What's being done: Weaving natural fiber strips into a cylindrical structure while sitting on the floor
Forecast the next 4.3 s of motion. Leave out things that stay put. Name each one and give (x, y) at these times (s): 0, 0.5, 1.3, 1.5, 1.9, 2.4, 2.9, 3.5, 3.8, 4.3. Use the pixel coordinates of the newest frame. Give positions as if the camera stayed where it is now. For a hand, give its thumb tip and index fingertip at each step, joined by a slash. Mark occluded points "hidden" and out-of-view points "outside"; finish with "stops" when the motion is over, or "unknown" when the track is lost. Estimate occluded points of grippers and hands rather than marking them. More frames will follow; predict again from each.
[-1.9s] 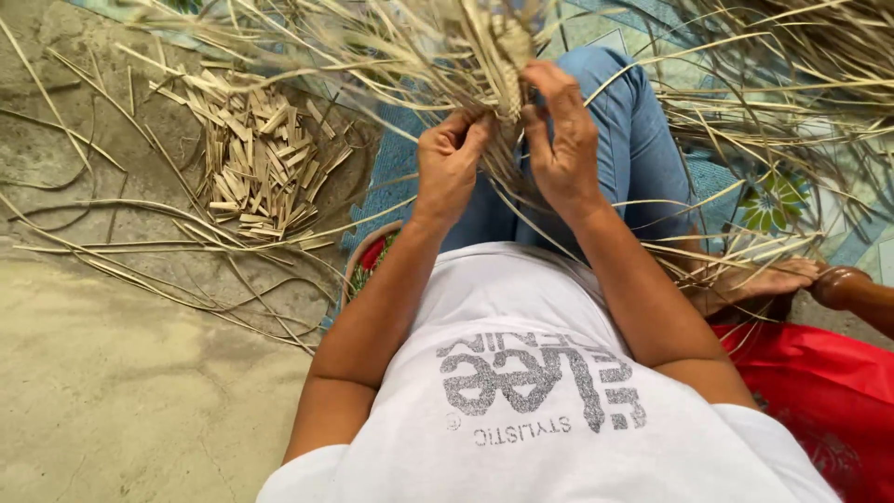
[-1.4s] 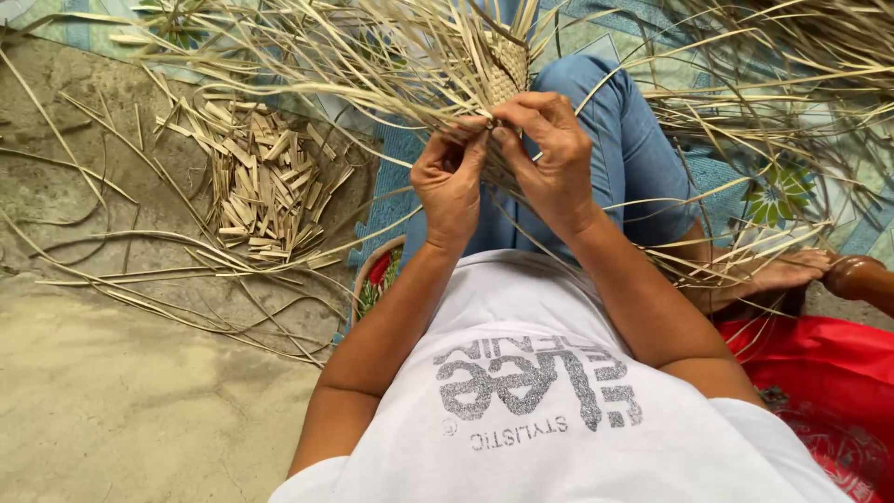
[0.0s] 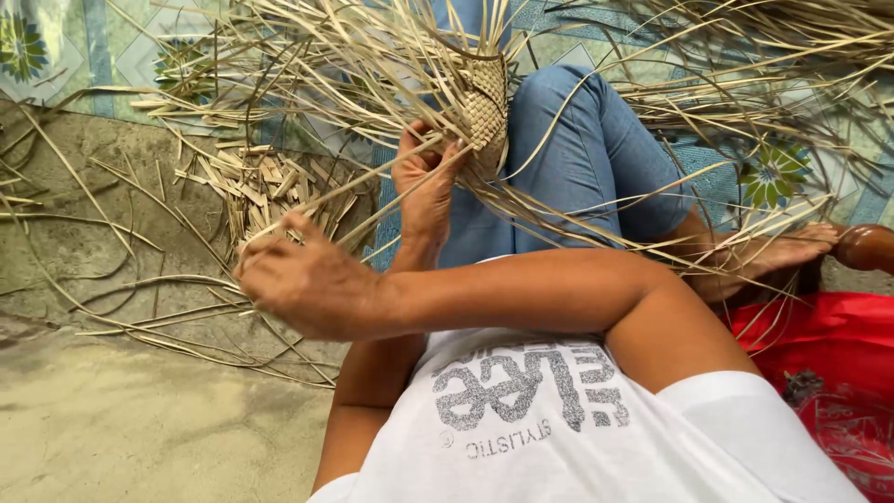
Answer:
left hand: (466, 140)/(439, 121) (480, 145)/(447, 108) (461, 170)/(460, 165) (463, 171)/(463, 160) (461, 166)/(461, 157) (464, 161)/(465, 150) (454, 158)/(465, 149) (471, 172)/(462, 157) (459, 162)/(446, 145) (464, 170)/(459, 156)
right hand: (253, 301)/(259, 293) (266, 338)/(234, 320) (487, 174)/(479, 136) (474, 162)/(465, 150) (464, 148)/(454, 145) (455, 140)/(447, 134) (472, 160)/(459, 161) (436, 146)/(421, 145) (453, 144)/(440, 135) (445, 152)/(416, 136)

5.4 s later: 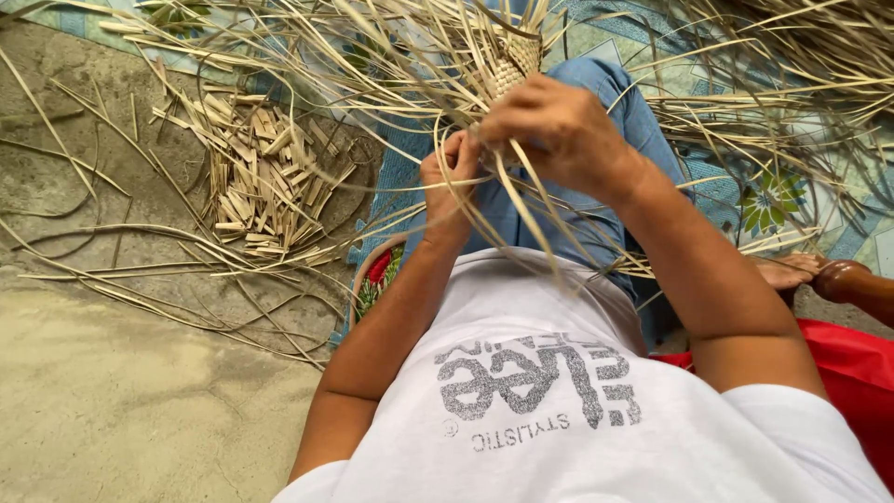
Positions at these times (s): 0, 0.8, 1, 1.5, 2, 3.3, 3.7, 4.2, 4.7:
woven fiber cylinder with loose strips: (506, 77) (495, 101) (498, 115) (499, 116) (501, 113) (494, 99) (510, 95) (507, 102) (513, 86)
left hand: (479, 138)/(487, 141) (489, 145)/(489, 141) (484, 132)/(489, 139) (486, 134)/(485, 127) (481, 129)/(488, 125) (491, 133)/(489, 138) (494, 128)/(491, 127) (489, 129)/(494, 123) (489, 121)/(482, 131)
right hand: (496, 142)/(486, 140) (463, 122)/(453, 110) (453, 94)/(449, 87) (487, 112)/(475, 104) (477, 99)/(466, 92) (382, 13)/outside (490, 111)/(491, 101) (484, 90)/(485, 79) (456, 196)/(465, 161)

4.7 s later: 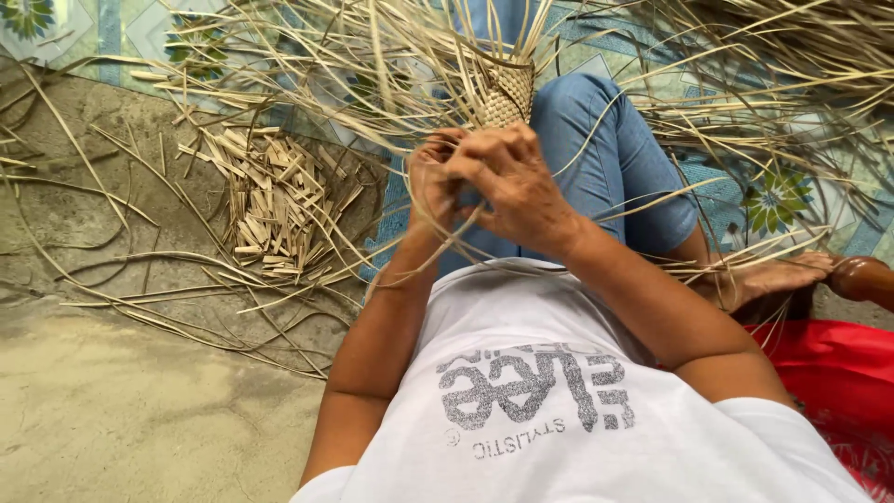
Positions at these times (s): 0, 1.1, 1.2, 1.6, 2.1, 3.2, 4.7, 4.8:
woven fiber cylinder with loose strips: (500, 101) (485, 107) (481, 97) (480, 97) (500, 117) (495, 99) stops
left hand: (479, 135)/(473, 145) (461, 152)/(472, 172) (460, 151)/(470, 147) (462, 152)/(453, 134) (484, 138)/(460, 113) (459, 164)/(461, 165) (462, 159)/(470, 151) (465, 159)/(470, 151)
right hand: (449, 208)/(455, 174) (519, 133)/(503, 119) (486, 137)/(470, 126) (464, 145)/(460, 125) (271, 247)/(263, 250) (485, 160)/(470, 131) (480, 177)/(461, 171) (477, 161)/(461, 159)

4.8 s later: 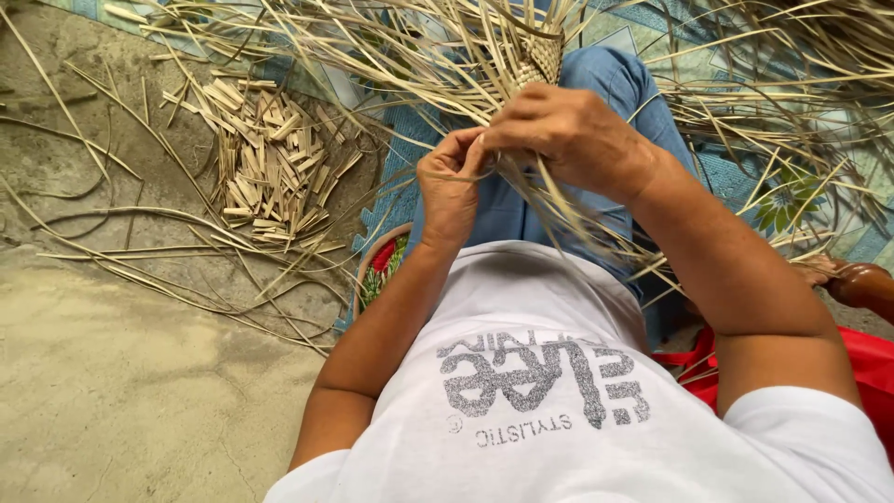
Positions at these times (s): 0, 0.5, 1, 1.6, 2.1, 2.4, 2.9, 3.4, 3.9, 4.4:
woven fiber cylinder with loose strips: (527, 81) (519, 83) (525, 83) (529, 83) (532, 83) (519, 92) (511, 110) (527, 80) stops
left hand: (488, 143)/(494, 135) (486, 136)/(481, 126) (483, 130)/(488, 124) (492, 136)/(500, 131) (496, 135)/(503, 131) (499, 140)/(500, 132) (490, 132)/(487, 115) (499, 138)/(503, 136) (491, 133)/(489, 128) (502, 138)/(499, 131)
right hand: (504, 146)/(487, 143) (492, 128)/(486, 126) (496, 139)/(484, 130) (519, 147)/(508, 143) (515, 148)/(499, 148) (480, 102)/(480, 108) (478, 98)/(480, 82) (509, 121)/(498, 119) (511, 145)/(505, 139) (470, 95)/(447, 71)

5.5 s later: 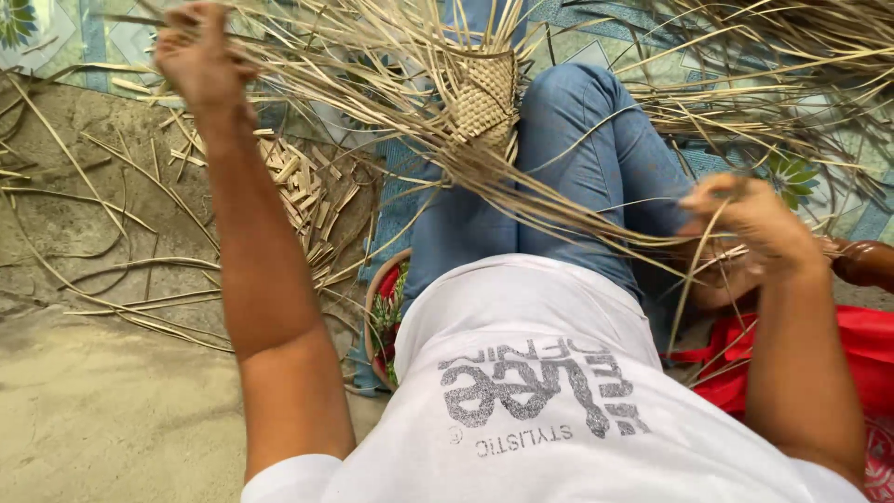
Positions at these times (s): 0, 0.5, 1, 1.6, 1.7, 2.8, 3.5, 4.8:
woven fiber cylinder with loose strips: (482, 106) (504, 101) (485, 100) (496, 120) (495, 121) (487, 100) (496, 97) (495, 98)
left hand: (217, 4)/(213, 16) (471, 148)/(484, 159) (468, 147)/(459, 135) (471, 125)/(466, 101) (457, 120)/(463, 103) (456, 170)/(462, 170) (463, 164)/(470, 153) (471, 156)/(466, 144)
right hand: (692, 213)/(700, 209) (589, 110)/(575, 96) (479, 143)/(466, 124) (257, 337)/(256, 342) (248, 347)/(239, 329) (455, 155)/(453, 149) (474, 159)/(462, 163) (482, 153)/(472, 153)

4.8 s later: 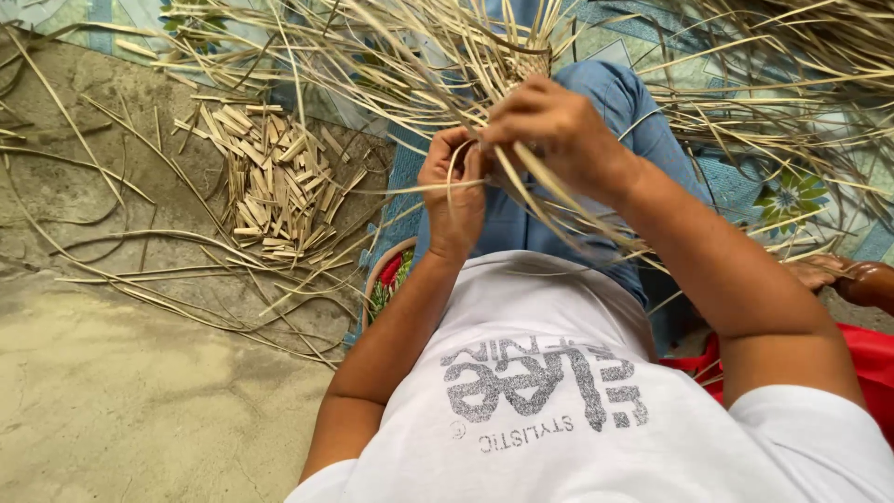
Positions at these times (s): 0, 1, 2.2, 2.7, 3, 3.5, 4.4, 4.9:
woven fiber cylinder with loose strips: (514, 89) (518, 90) (512, 106) (513, 100) (516, 87) (505, 119) (495, 101) (502, 117)
left hand: (484, 149)/(480, 136) (488, 148)/(495, 142) (501, 149)/(497, 147) (493, 142)/(487, 121) (490, 133)/(479, 105) (294, 18)/(288, 24) (476, 142)/(470, 127) (477, 124)/(465, 97)
right hand: (497, 146)/(487, 146) (496, 149)/(488, 153) (480, 110)/(453, 105) (487, 123)/(490, 115) (502, 181)/(481, 131) (705, 222)/(695, 220) (487, 128)/(476, 120) (255, 342)/(236, 350)

